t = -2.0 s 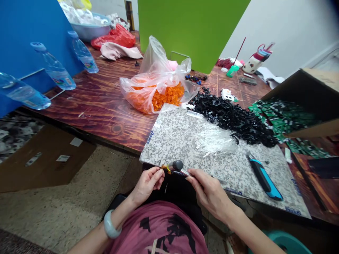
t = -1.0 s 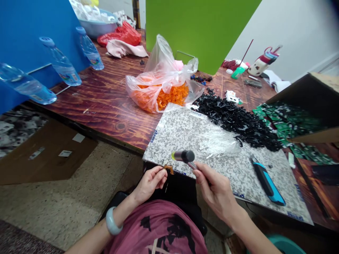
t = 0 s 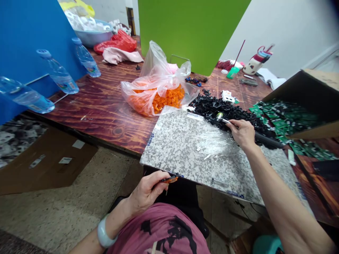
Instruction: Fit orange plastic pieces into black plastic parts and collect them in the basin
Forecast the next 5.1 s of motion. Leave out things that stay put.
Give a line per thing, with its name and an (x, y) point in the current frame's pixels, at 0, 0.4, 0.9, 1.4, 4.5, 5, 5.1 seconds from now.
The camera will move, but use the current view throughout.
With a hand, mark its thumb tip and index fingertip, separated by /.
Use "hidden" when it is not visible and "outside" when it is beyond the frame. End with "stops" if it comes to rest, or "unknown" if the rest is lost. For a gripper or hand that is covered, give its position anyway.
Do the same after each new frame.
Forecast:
small mallet with black grip: (248, 131) (246, 132) (229, 158) (212, 182) (246, 129) stops
orange and black plastic assembly: (170, 180) (174, 180) (166, 172) (167, 171) hidden hidden hidden
left hand: (166, 183)/(174, 179) (170, 185)/(177, 180) (165, 173)/(166, 179) (165, 173)/(166, 180) unknown
right hand: (228, 123)/(228, 122) (228, 123)/(227, 123) (216, 151)/(211, 147) (197, 179)/(190, 174) (263, 125)/(265, 122) (258, 122)/(260, 121) (264, 120)/(265, 118)

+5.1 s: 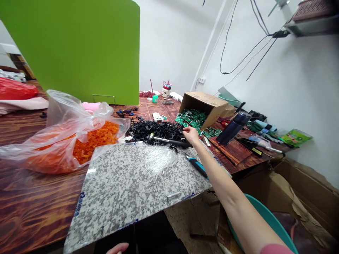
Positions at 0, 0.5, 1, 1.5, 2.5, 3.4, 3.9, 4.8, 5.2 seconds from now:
black plastic part: (183, 131) (144, 173) (129, 212) (134, 207) (139, 208) (138, 208) (135, 209) (137, 214) (139, 219)
right hand: (181, 130)/(182, 128) (145, 175)/(142, 167) (169, 173)/(167, 174) (176, 171)/(177, 174) (142, 218)/(143, 225) (140, 221)/(141, 229) (136, 225)/(137, 225) (142, 221)/(140, 218) (143, 223)/(140, 221)

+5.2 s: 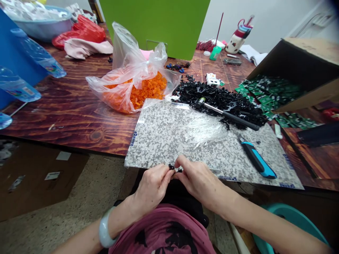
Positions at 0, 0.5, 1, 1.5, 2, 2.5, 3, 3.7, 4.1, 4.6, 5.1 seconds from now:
black plastic part: (176, 169) (171, 175) (174, 176) (178, 175) (175, 170) (174, 169) (175, 173) (171, 166) (172, 166) (170, 166) (170, 168)
left hand: (170, 171)/(169, 184) (171, 176)/(166, 192) (175, 178)/(168, 192) (181, 179)/(176, 193) (177, 170)/(173, 184) (175, 171)/(170, 185) (174, 170)/(176, 180) (168, 167)/(173, 175) (169, 170)/(171, 182) (166, 167)/(169, 178) (167, 170)/(168, 183)
right hand: (179, 173)/(176, 170) (173, 182)/(178, 182) (177, 189)/(181, 191) (179, 186)/(183, 188) (188, 170)/(181, 174) (178, 177)/(177, 178) (178, 178)/(181, 182) (177, 168)/(176, 170) (176, 167)/(175, 175) (176, 167)/(175, 164) (176, 168)/(174, 169)

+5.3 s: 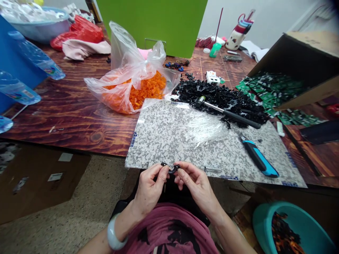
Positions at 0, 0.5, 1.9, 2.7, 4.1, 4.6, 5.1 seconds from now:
black plastic part: (169, 169) (170, 169) (174, 167) (165, 149) (156, 142) (166, 147) (171, 152)
orange plastic piece: hidden hidden hidden hidden (156, 86) (169, 152) (173, 155)
left hand: (167, 169)/(169, 180) (162, 166)/(171, 174) (172, 172)/(173, 184) (164, 152)/(166, 158) (153, 144)/(160, 149) (164, 152)/(170, 160) (170, 158)/(177, 167)
right hand: (179, 170)/(174, 167) (180, 167)/(175, 164) (179, 167)/(178, 174) (170, 146)/(168, 148) (157, 90)/(156, 87) (174, 149)/(171, 147) (181, 153)/(175, 151)

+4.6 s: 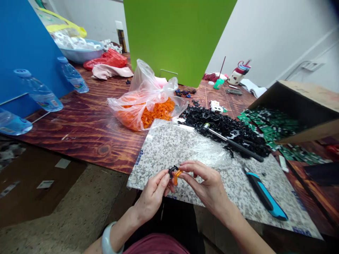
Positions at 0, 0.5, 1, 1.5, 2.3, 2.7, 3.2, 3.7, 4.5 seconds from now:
black plastic part: (173, 171) (178, 177) (179, 179) (179, 182) (180, 188) (180, 190) (181, 191) (181, 194) (182, 196)
orange plastic piece: (177, 176) (179, 180) (180, 182) (180, 186) (180, 191) (181, 193) (181, 194) (181, 198) (182, 199)
left hand: (171, 175)/(175, 185) (177, 183)/(182, 194) (179, 187)/(181, 196) (177, 190)/(181, 198) (175, 195)/(179, 202) (177, 197)/(180, 204) (178, 197)/(180, 206) (178, 201)/(181, 209) (180, 202)/(180, 212)
right hand: (182, 174)/(179, 172) (188, 179)/(182, 176) (188, 182)/(182, 179) (186, 188)/(182, 182) (183, 196)/(182, 189) (182, 195)/(182, 192) (183, 197)/(182, 194) (183, 199)/(182, 197) (184, 200)/(185, 202)

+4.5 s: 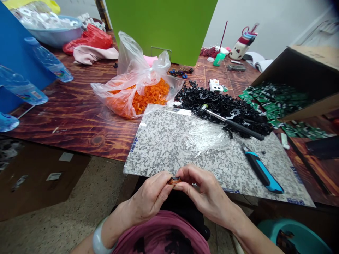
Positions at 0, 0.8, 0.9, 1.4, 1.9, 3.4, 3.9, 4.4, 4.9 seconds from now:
black plastic part: (175, 179) (177, 179) (177, 179) (179, 179) (176, 186) (156, 179) (153, 182) stops
orange plastic piece: (175, 182) (177, 182) (178, 182) (179, 183) (176, 190) (157, 178) (154, 180) stops
left hand: (172, 184)/(174, 193) (173, 185)/(177, 192) (174, 185)/(178, 191) (176, 187)/(178, 194) (172, 193)/(175, 200) (153, 184)/(156, 188) (150, 183)/(152, 190) stops
right hand: (177, 183)/(178, 185) (179, 186)/(178, 184) (179, 186)/(178, 184) (180, 185)/(181, 187) (176, 193)/(179, 193) (246, 149)/(250, 148) (210, 120)/(211, 116) (212, 117)/(213, 114) unknown

